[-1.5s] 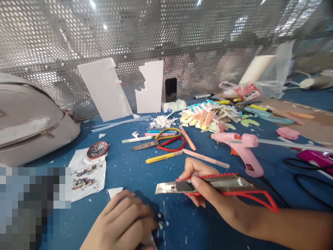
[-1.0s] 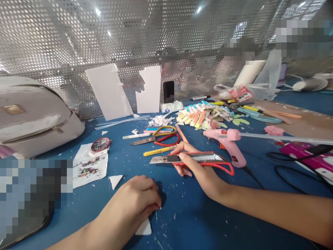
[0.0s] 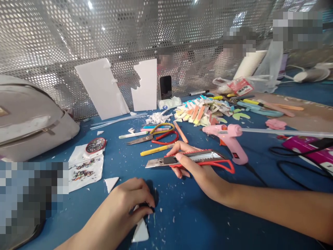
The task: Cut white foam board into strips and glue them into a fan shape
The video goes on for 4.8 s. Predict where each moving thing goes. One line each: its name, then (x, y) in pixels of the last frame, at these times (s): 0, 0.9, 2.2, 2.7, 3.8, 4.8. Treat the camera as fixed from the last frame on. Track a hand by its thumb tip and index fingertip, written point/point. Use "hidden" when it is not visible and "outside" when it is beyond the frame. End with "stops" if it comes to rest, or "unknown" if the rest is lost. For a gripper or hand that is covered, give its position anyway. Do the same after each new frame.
red utility knife: (189, 160) (187, 162) (188, 161) (187, 162) (189, 165) (195, 194)
small notched white foam piece: (140, 228) (141, 234) (140, 232) (140, 232) (140, 232) (145, 223)
left hand: (147, 204)/(154, 211) (147, 205)/(151, 215) (148, 198)/(157, 199) (144, 208)/(154, 207) (169, 105)/(167, 100) (133, 211)/(144, 211)
right hand: (176, 152)/(174, 160) (173, 153)/(171, 160) (175, 153)/(174, 160) (174, 154)/(174, 162) (174, 157)/(174, 164) (165, 193)/(162, 184)

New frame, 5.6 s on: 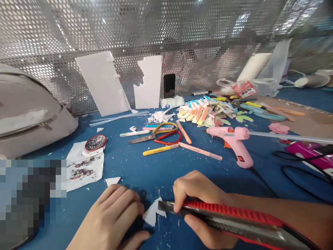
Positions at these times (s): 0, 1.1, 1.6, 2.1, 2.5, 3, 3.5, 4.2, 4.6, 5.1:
red utility knife: (234, 221) (188, 212) (180, 211) (171, 209) (173, 221) (173, 232) (170, 228) (169, 228) (174, 227) (173, 228)
small notched white foam piece: (153, 212) (155, 203) (155, 203) (156, 204) (158, 206) stops
left hand: (149, 229)/(140, 215) (143, 206)/(154, 207) (142, 206)/(153, 208) (146, 211)/(152, 211) (149, 206)/(156, 208) (149, 207)/(153, 212) (149, 205)/(152, 210) (149, 208)/(155, 210) (149, 208)/(153, 213) (149, 206)/(155, 210)
right hand: (186, 219)/(179, 211) (181, 222)/(180, 222) unknown

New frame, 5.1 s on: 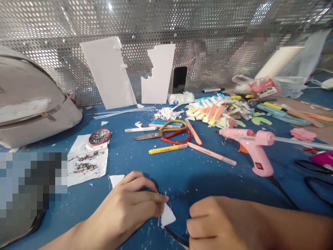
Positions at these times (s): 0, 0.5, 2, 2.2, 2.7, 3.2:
red utility knife: (183, 238) (183, 240) (268, 233) (266, 243) (258, 248) outside
small notched white foam piece: (167, 215) (167, 215) (175, 226) stops
left hand: (158, 213)/(163, 216) (157, 212)/(165, 211) (177, 151)/(174, 158) (178, 104)/(176, 100) (133, 147)/(137, 145) (128, 125)/(131, 121)

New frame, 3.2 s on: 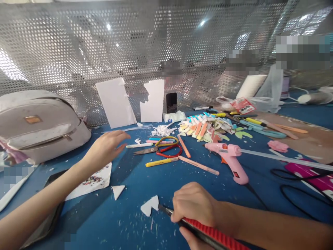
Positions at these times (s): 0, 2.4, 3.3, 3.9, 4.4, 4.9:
red utility knife: (207, 233) (182, 186) (241, 188) (221, 188) (224, 215) (225, 235)
jagged-edged white foam board: (153, 101) (142, 215) (118, 249) (133, 243) outside outside
left hand: (128, 143)/(130, 139) (97, 240)/(126, 231) (101, 221)/(111, 191) (117, 213)/(124, 188) (118, 208)/(130, 194) (127, 206)/(137, 195)
right hand: (184, 227)/(177, 226) (167, 208)/(169, 208) (212, 187)/(208, 182) (212, 182)/(199, 194) (199, 223)/(188, 209) (201, 239)/(186, 218)

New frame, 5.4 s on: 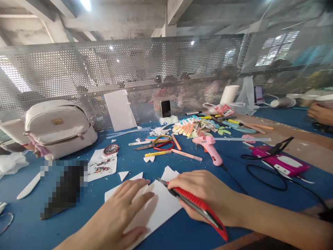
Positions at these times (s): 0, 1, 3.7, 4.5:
red utility knife: (195, 204) (202, 235) (214, 218) (199, 198)
jagged-edged white foam board: (151, 206) (140, 204) (114, 176) (150, 110)
left hand: (145, 223)/(156, 196) (149, 230)/(162, 200) (88, 180)/(108, 166) (147, 112)/(145, 107)
right hand: (183, 198)/(171, 193) (193, 225)/(184, 222) (206, 212)/(187, 207) (197, 199)/(182, 193)

